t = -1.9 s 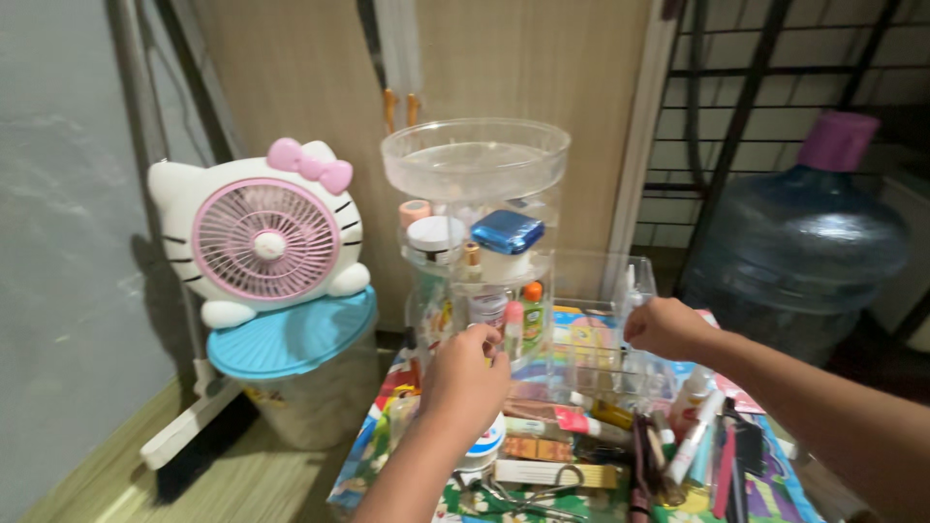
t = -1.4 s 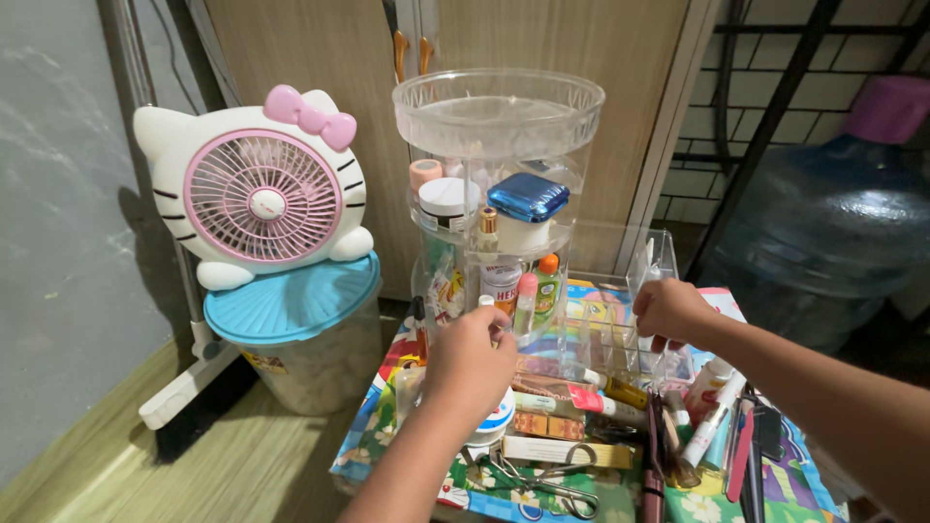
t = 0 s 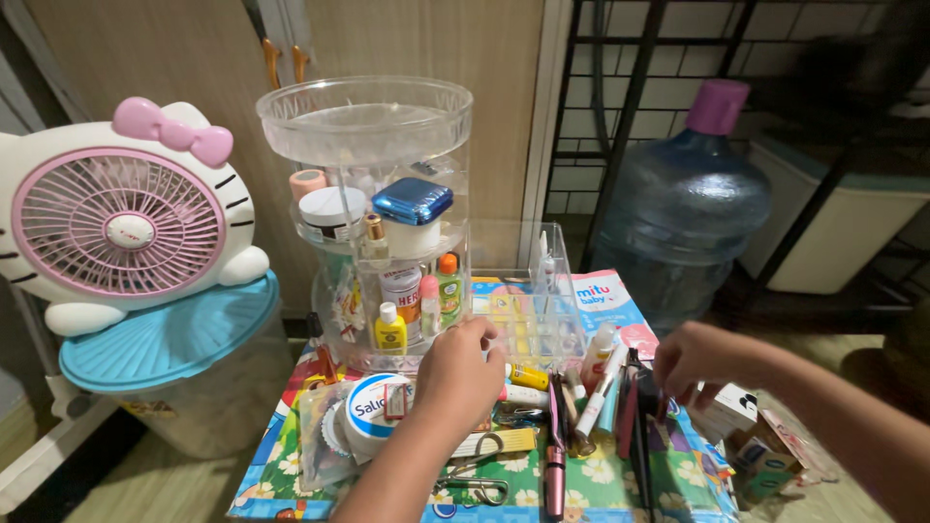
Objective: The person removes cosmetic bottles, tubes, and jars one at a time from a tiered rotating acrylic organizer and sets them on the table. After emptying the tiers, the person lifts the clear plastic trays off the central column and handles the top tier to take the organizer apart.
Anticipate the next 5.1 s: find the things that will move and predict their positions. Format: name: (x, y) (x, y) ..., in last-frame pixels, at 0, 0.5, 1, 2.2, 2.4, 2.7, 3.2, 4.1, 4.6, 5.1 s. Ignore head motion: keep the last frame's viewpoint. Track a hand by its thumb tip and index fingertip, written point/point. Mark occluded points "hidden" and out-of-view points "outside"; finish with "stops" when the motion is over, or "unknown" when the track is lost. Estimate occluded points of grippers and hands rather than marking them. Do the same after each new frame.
shiny blue case: (411, 200) (411, 200) (411, 200) (419, 198) (435, 189) (458, 214) (350, 317) (329, 294) (330, 304) (302, 307)
plain white jar: (414, 238) (414, 238) (414, 238) (418, 230) (425, 223) (441, 249) (327, 363) (301, 336) (294, 344) (264, 355)
plastic bucket with blue lid: (189, 370) (189, 370) (189, 370) (189, 370) (189, 370) (189, 370) (189, 370) (228, 368) (221, 379) (179, 433)
Hello Kitty fan: (128, 230) (128, 230) (128, 230) (128, 230) (128, 230) (128, 230) (128, 230) (128, 230) (134, 238) (88, 285)
left hand: (500, 345)/(492, 339) (483, 355)/(483, 342) (395, 372)/(394, 340) (366, 344)/(369, 310) (362, 345)/(367, 315) (413, 310)/(415, 305) (364, 278)/(386, 289) (218, 384)/(216, 363) (199, 399)/(223, 377) (190, 444)/(201, 433)
right hand: (671, 393)/(664, 386) (663, 395)/(658, 391) (564, 298)/(565, 299) (439, 225)/(457, 174) (454, 215)/(473, 167) (478, 244)/(500, 188) (381, 349)/(377, 273) (361, 328)/(374, 264) (361, 338)/(373, 273) (330, 339)/(342, 272)

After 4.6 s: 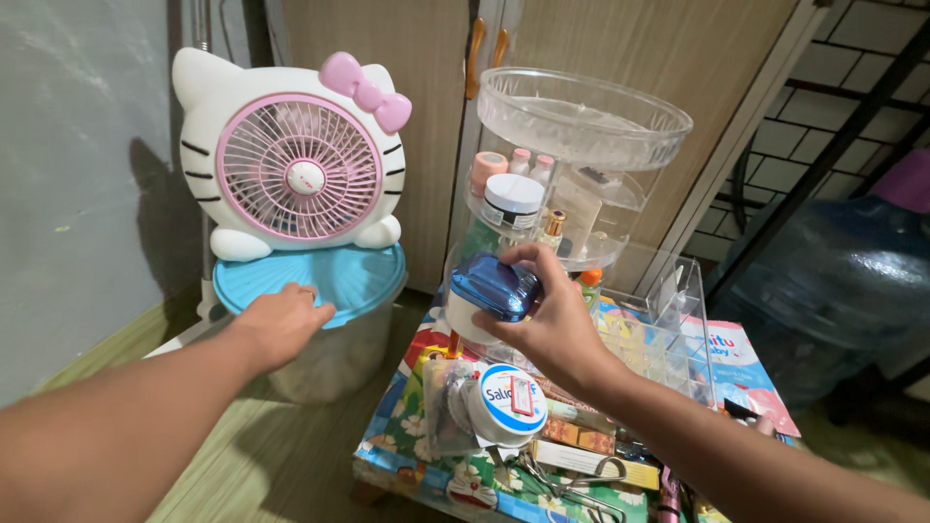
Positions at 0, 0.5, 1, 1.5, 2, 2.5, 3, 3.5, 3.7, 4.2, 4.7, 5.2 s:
clear tiered rotating organizer: (562, 211) (562, 211) (562, 211) (562, 211) (562, 211) (562, 211) (562, 211) (562, 211) (562, 211) (562, 211) (544, 218) (549, 222)
shiny blue case: (496, 286) (470, 285) (434, 300) (422, 291) (337, 297) (345, 303) (353, 304) (263, 333) (265, 344) (259, 381) stops
plain white jar: (466, 317) (442, 318) (413, 337) (406, 328) (327, 333) (336, 338) (333, 332) (329, 324) stops
plastic bucket with blue lid: (323, 320) (283, 360) (269, 388) (259, 440) stops
Hello Kitty fan: (304, 176) (257, 208) (242, 220) (236, 229) stops
small gold-capped glass bottle: (552, 230) (552, 230) (552, 230) (552, 230) (552, 230) (552, 230) (561, 228) (574, 236) (620, 229) (694, 428) (728, 464) (756, 494)
left hand: (295, 331)/(318, 317) (282, 370)/(292, 363) (303, 387)/(278, 374) (408, 267)/(419, 278) (340, 283)/(327, 294) (333, 290)/(313, 279) (369, 313)/(324, 287) (287, 340)/(235, 311) (290, 358)/(231, 314) (415, 294)/(406, 260) (487, 249)/(447, 197) (510, 270)/(454, 206)
right hand: (476, 322)/(500, 263) (449, 314)/(473, 254) (415, 328)/(439, 266) (410, 332)/(428, 254) (493, 317)/(491, 291) (531, 264)/(534, 256) (530, 245)/(562, 248) (563, 222)/(562, 222) (596, 218)/(596, 219) (687, 404)/(689, 394) (780, 456)/(783, 451) (752, 474)/(760, 461)

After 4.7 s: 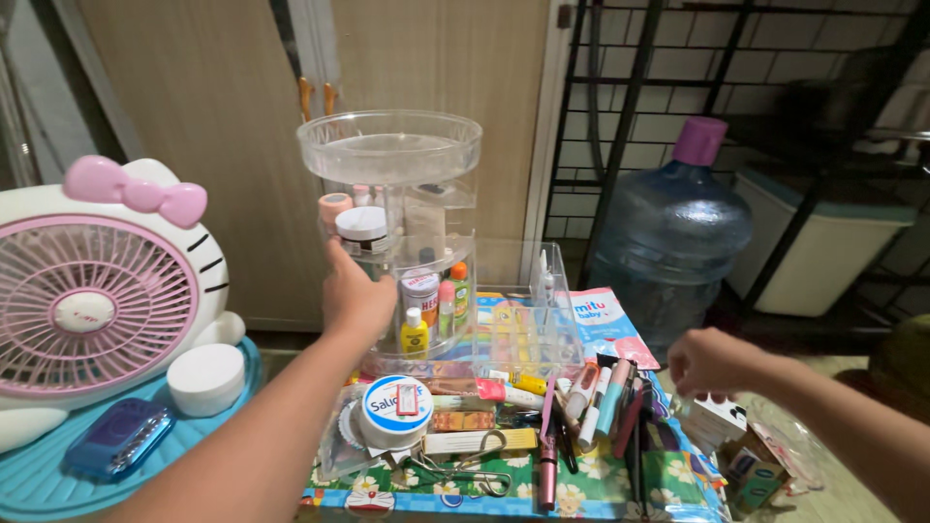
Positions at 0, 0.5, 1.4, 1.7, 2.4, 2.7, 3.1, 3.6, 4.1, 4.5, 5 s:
small gold-capped glass bottle: (627, 408) (663, 428) (672, 417) stops
peach-capped cosmetic bottle: (334, 209) (334, 209) (357, 217) (345, 206) (146, 374) (167, 368) (168, 380) (152, 385) stops
dark jar with white lid: (362, 230) (362, 230) (362, 230) (362, 230) (415, 227) (422, 227) (413, 218) (379, 274) (99, 401) (92, 444) (48, 459)
left hand: (385, 276)/(337, 236) (409, 290)/(344, 243) (375, 216)/(343, 207) (372, 211)/(340, 210) (185, 373)/(154, 369) (198, 359)/(183, 362) (187, 380)/(155, 366) (370, 273)/(357, 276) (96, 395)/(75, 394) (77, 440)/(60, 442) (234, 326)/(232, 309)
right hand: (683, 391)/(685, 386) (663, 413)/(669, 400) (476, 284)/(481, 281) (456, 278)/(448, 243) (441, 246)/(433, 210) (449, 245)/(433, 209) (442, 243)/(447, 217) (406, 299)/(425, 245) (381, 323)/(368, 291) (396, 308)/(383, 286) (423, 276)/(411, 247)

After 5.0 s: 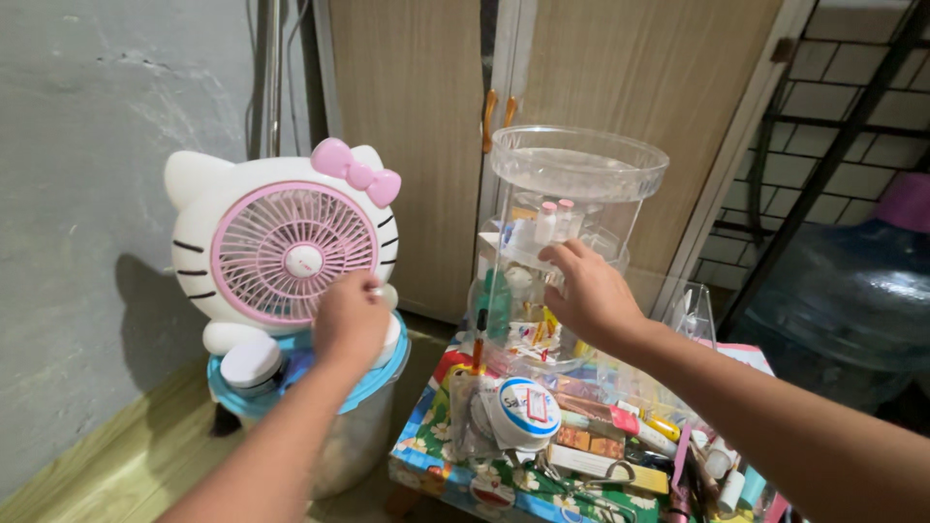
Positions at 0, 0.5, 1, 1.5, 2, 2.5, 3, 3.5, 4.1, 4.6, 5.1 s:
small pink-capped bottle: (546, 221) (546, 221) (589, 218) (592, 218) (604, 229) (609, 276) (650, 289) (521, 323) (355, 348) (350, 352) (293, 319)
small pink-capped bottle: (564, 218) hidden hidden hidden hidden (637, 269) (665, 294) (550, 335) (369, 348) (370, 356) (366, 363)
left hand: (374, 295)/(375, 281) (513, 319)/(516, 260) (515, 348)/(522, 274) (513, 351)/(522, 276) (511, 348)/(516, 272) (573, 309)/(553, 271) (600, 299)/(584, 289) (517, 341)/(516, 321) (366, 367)/(353, 343) (366, 367)/(352, 346) (299, 324)/(291, 308)
right hand: (549, 289)/(543, 258) (571, 244)/(586, 214) (574, 234)/(573, 211) (566, 236)/(575, 233) (615, 226)/(617, 225) (632, 250)/(632, 252) (633, 252)/(620, 263) (522, 306)/(517, 298) (504, 326)/(501, 329) (497, 331)/(496, 336) (499, 340)/(495, 343)

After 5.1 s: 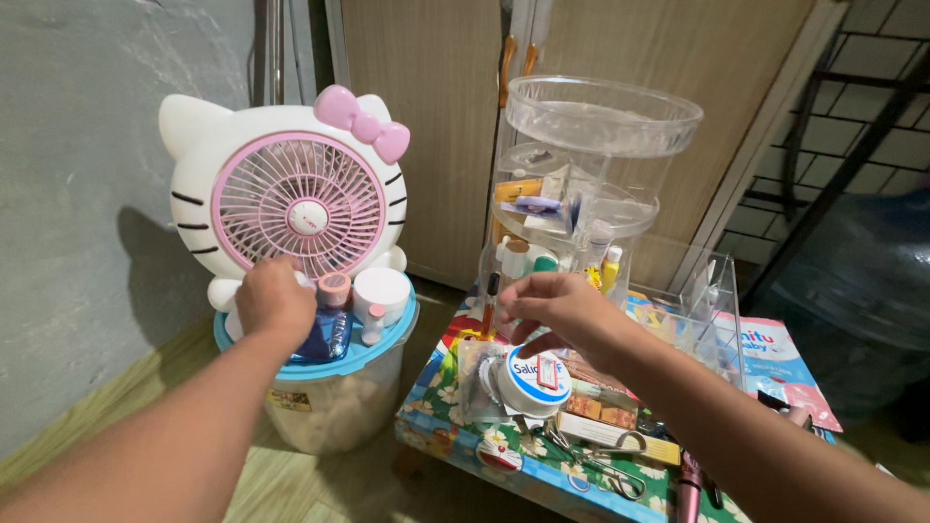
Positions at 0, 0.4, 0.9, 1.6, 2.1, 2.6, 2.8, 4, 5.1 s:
clear tiered rotating organizer: (581, 215) (581, 215) (582, 214) (570, 211) (568, 209) (564, 210) (564, 213) (555, 214) (555, 214)
small pink-capped bottle: (301, 280) hidden hidden (282, 292) stops
bunch of white and purple packets: (546, 211) (546, 211) (546, 211) (546, 211) (593, 212) (578, 211) (581, 211) (693, 301) (544, 323)
left hand: (308, 286)/(299, 270) (294, 289)/(298, 272) (287, 288)/(294, 271) (531, 274)/(546, 250) (520, 333)/(543, 252) (525, 339)/(541, 253) (530, 338)/(543, 251) (597, 324)/(599, 327) (516, 311)/(516, 297)
right hand: (510, 307)/(506, 310) (547, 282)/(541, 271) (601, 264)/(593, 235) (609, 261)/(617, 235) (579, 247)/(597, 195) (588, 244)/(587, 225) (586, 240)/(571, 198) (667, 293)/(655, 295) (601, 335)/(588, 337)

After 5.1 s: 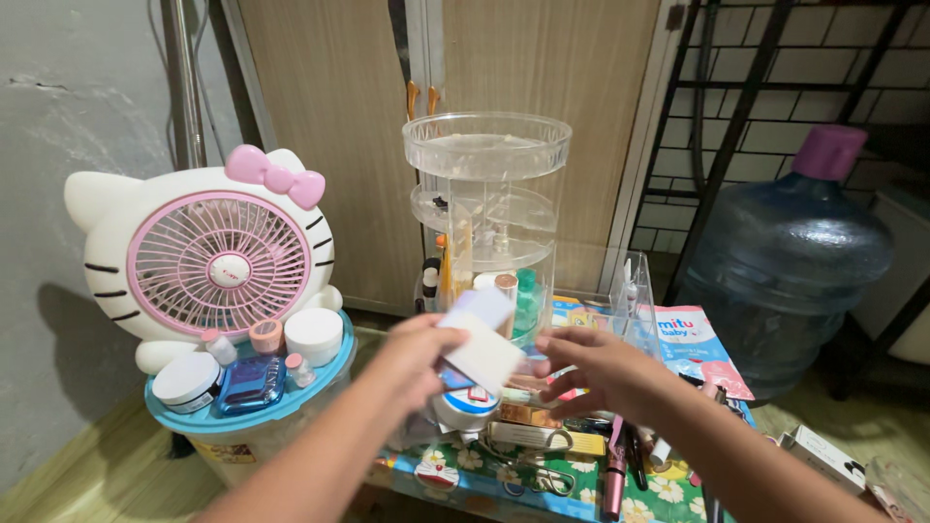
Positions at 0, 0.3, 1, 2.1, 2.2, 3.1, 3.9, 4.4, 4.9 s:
bunch of white and purple packets: (480, 338) (380, 369) (395, 420) (394, 425) (394, 425) (394, 425) hidden hidden hidden
small clear packet with black clip: (440, 203) (440, 203) (440, 203) (440, 203) (440, 203) (440, 203) (503, 216) (501, 208) (590, 234)
left hand: (465, 332)/(465, 318) (367, 367)/(367, 355) (388, 398)/(380, 396) (423, 333)/(415, 325) (435, 311)/(431, 300) (454, 281)/(477, 221) (473, 306)/(491, 232) (514, 308)/(493, 232) (507, 305)/(483, 229)
right hand: (543, 342)/(535, 346) (567, 333)/(558, 342) (562, 356)/(559, 361) (560, 347)/(559, 337) (552, 337)/(551, 325) (561, 287)/(553, 248) (536, 224)/(526, 223) (528, 218)/(528, 215) (623, 245)/(625, 238)

